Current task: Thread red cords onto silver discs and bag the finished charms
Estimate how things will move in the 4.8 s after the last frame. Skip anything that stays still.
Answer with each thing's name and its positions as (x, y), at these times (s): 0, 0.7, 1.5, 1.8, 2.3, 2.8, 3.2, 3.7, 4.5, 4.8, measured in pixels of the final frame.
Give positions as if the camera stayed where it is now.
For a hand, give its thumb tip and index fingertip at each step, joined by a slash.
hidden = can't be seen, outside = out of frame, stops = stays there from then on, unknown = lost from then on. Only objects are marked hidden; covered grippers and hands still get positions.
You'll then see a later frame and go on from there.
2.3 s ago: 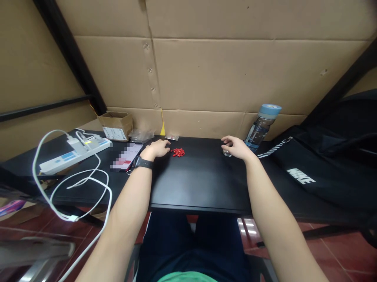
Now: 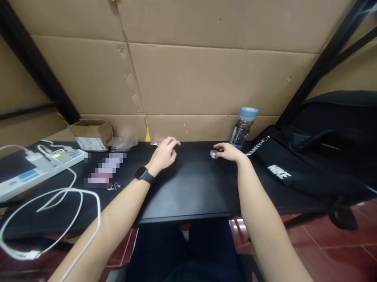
silver disc: hidden (213, 154) (213, 154) (214, 154) (209, 150) (187, 151) (186, 150) (185, 151) stops
short red cord: hidden hidden hidden hidden (168, 150) (179, 149) (184, 151) stops
left hand: (171, 148)/(179, 143) (158, 152)/(163, 150) (161, 163)/(159, 163) (157, 161)/(157, 161) (167, 153)/(167, 152) (182, 153)/(176, 154) (183, 152)/(182, 153) stops
right hand: (215, 154)/(213, 147) (215, 158)/(212, 149) (214, 158)/(211, 150) (214, 157)/(212, 150) (210, 154)/(209, 145) (188, 159)/(185, 145) (188, 158)/(186, 144) (186, 157)/(184, 146) (183, 159)/(184, 145) (183, 159)/(183, 145)

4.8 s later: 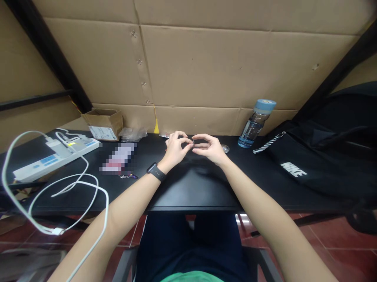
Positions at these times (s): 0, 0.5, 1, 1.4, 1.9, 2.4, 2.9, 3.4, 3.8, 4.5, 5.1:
silver disc: (193, 144) (196, 144) (195, 146) (195, 145) (196, 145) (201, 152) (201, 156) (197, 151) stops
silver disc: hidden hidden hidden hidden hidden hidden hidden (223, 148) (223, 148) (220, 141) (202, 140)
short red cord: (193, 144) (193, 144) (191, 145) (191, 144) (197, 144) (201, 149) (200, 152) (198, 148) stops
left hand: (191, 144)/(192, 145) (193, 149)/(194, 142) (195, 151)/(198, 141) (195, 150)/(199, 141) (197, 151)/(198, 141) (198, 159)/(200, 152) (199, 162)/(202, 157) (177, 143)/(181, 142) (172, 147)/(174, 147) (166, 151)/(165, 152) (185, 140)/(186, 139)
right hand: (194, 151)/(194, 138) (196, 148)/(197, 135) (197, 148)/(197, 143) (195, 144)/(194, 146) (200, 144)/(200, 146) (203, 148)/(203, 150) (215, 143)/(212, 141) (224, 152)/(221, 144) (224, 152)/(221, 145) (219, 145)/(220, 139) (203, 146)/(203, 132)

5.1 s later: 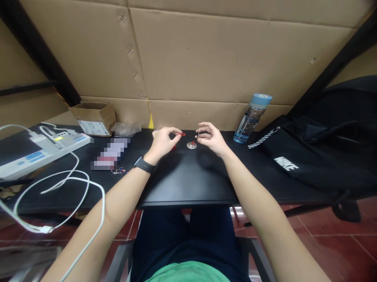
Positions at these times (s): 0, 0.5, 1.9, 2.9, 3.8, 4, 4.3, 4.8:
silver disc: (197, 135) (192, 137) (191, 137) (191, 137) (193, 140) (192, 141) (193, 141) (193, 147)
short red cord: (182, 134) (188, 136) (191, 138) hidden (188, 139) (187, 140) (188, 140) (195, 144)
left hand: (180, 135)/(181, 134) (188, 137)/(189, 137) (189, 139)/(189, 140) (192, 137)/(188, 133) (194, 147)/(193, 137) (194, 148)/(194, 138) (195, 147)/(193, 138) (193, 155)/(194, 152)
right hand: (198, 141)/(199, 127) (193, 144)/(193, 130) (191, 147)/(191, 133) (192, 147)/(192, 132) (193, 142)/(192, 142) (193, 142)/(192, 143) (195, 142)/(195, 143) (195, 146)/(197, 146)

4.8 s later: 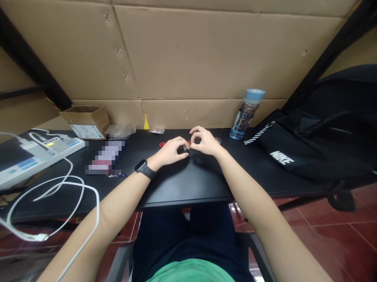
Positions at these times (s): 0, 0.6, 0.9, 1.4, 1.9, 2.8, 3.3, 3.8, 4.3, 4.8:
silver disc: (188, 145) (188, 145) (188, 145) (189, 149) (186, 147) (179, 135) (183, 136) (184, 137) (184, 137) (187, 135)
silver disc: (188, 146) (198, 155) (199, 153) (198, 153) (193, 143) (183, 134) (186, 136) stops
short red cord: hidden (189, 143) (188, 143) (187, 143) (186, 144) (178, 135) (182, 137) (181, 137) (182, 137) (185, 137)
short red cord: (190, 143) (198, 151) (202, 149) (200, 150) (197, 142) (186, 135) (190, 135) (189, 136) (191, 135) (193, 135)
left hand: (188, 154)/(189, 151) (190, 161)/(199, 155) (187, 148)/(192, 143) (189, 145)/(190, 147) (186, 143)/(188, 144) (183, 133)/(179, 134) (186, 145)/(187, 135) (185, 143)/(186, 129) (185, 143)/(188, 132) (182, 144)/(183, 132)
right hand: (190, 145)/(192, 145) (199, 150)/(201, 150) (201, 150)/(201, 149) (201, 153)/(200, 153) (198, 143)/(197, 144) (184, 136)/(186, 137) (188, 134)/(190, 135) (187, 137)/(188, 137) (184, 140)/(187, 133) (187, 140)/(188, 130)

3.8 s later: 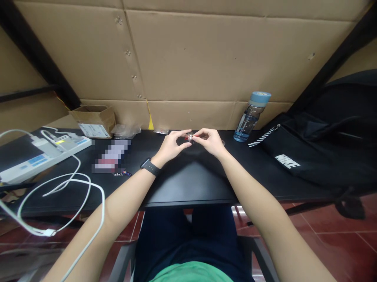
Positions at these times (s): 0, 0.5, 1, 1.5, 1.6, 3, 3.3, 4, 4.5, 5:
silver disc: (190, 137) (190, 137) (193, 136) (198, 133) (198, 132) (197, 133) (197, 133) (198, 134) (206, 129) (202, 147)
silver disc: (191, 137) (192, 137) (194, 136) (199, 133) (199, 132) (198, 133) (198, 133) (198, 134) (206, 129) (203, 147)
short red cord: (186, 137) (187, 137) (190, 137) (195, 135) (195, 134) (194, 135) (194, 136) (195, 136) (202, 132) hidden
short red cord: (194, 136) (196, 136) (198, 136) (202, 134) (203, 133) (202, 135) (202, 135) (203, 135) (210, 131) (205, 149)
small clear plastic bag: hidden hidden hidden hidden hidden (131, 130) (131, 129) (120, 110) (199, 162) (194, 160)
left hand: (190, 143)/(192, 130) (190, 143)/(193, 133) (187, 144)/(188, 132) (147, 131)/(146, 124) (135, 129)/(132, 122) (130, 136)/(131, 126) (126, 134)/(124, 125) (128, 119)/(112, 108) (186, 158)/(194, 164) (191, 163)/(194, 163)
right hand: (192, 138)/(193, 138) (189, 141)/(192, 134) (192, 140)/(193, 131) (196, 137)/(196, 128) (196, 137)/(196, 128) (196, 139)/(196, 130) (196, 139)/(196, 130) (196, 139)/(196, 130) (203, 135)/(203, 125) (204, 157)/(197, 147)

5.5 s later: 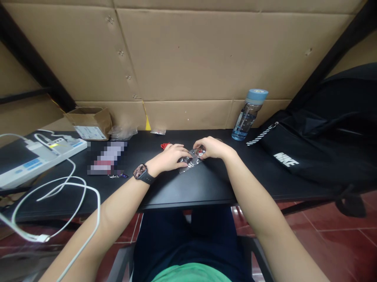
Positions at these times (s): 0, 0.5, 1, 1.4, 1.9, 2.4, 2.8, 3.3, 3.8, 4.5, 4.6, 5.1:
silver disc: (199, 150) (196, 153) (193, 155) (192, 156) hidden hidden hidden hidden hidden (187, 152) stops
silver disc: (200, 150) (196, 153) (194, 155) (192, 156) hidden hidden hidden hidden hidden (188, 152) stops
small clear plastic bag: (189, 161) (188, 163) (188, 160) (189, 161) (184, 168) (182, 170) (182, 165) (181, 159) (181, 153) (186, 148) stops
left hand: (187, 165)/(192, 159) (186, 165)/(191, 158) (188, 164)/(188, 156) (189, 163)/(189, 153) (191, 165)/(188, 149) (190, 164)/(188, 148) (189, 157)/(186, 141) (186, 147)/(180, 136) (186, 144)/(177, 134) (182, 150)/(183, 148) stops
right hand: (203, 158)/(194, 151) (201, 159)/(193, 151) (198, 160)/(191, 150) (197, 161)/(190, 152) (193, 161)/(187, 153) (191, 159)/(187, 154) (192, 158)/(188, 150) (189, 150)/(186, 141) (184, 151)/(183, 143) (191, 149)/(190, 144) stops

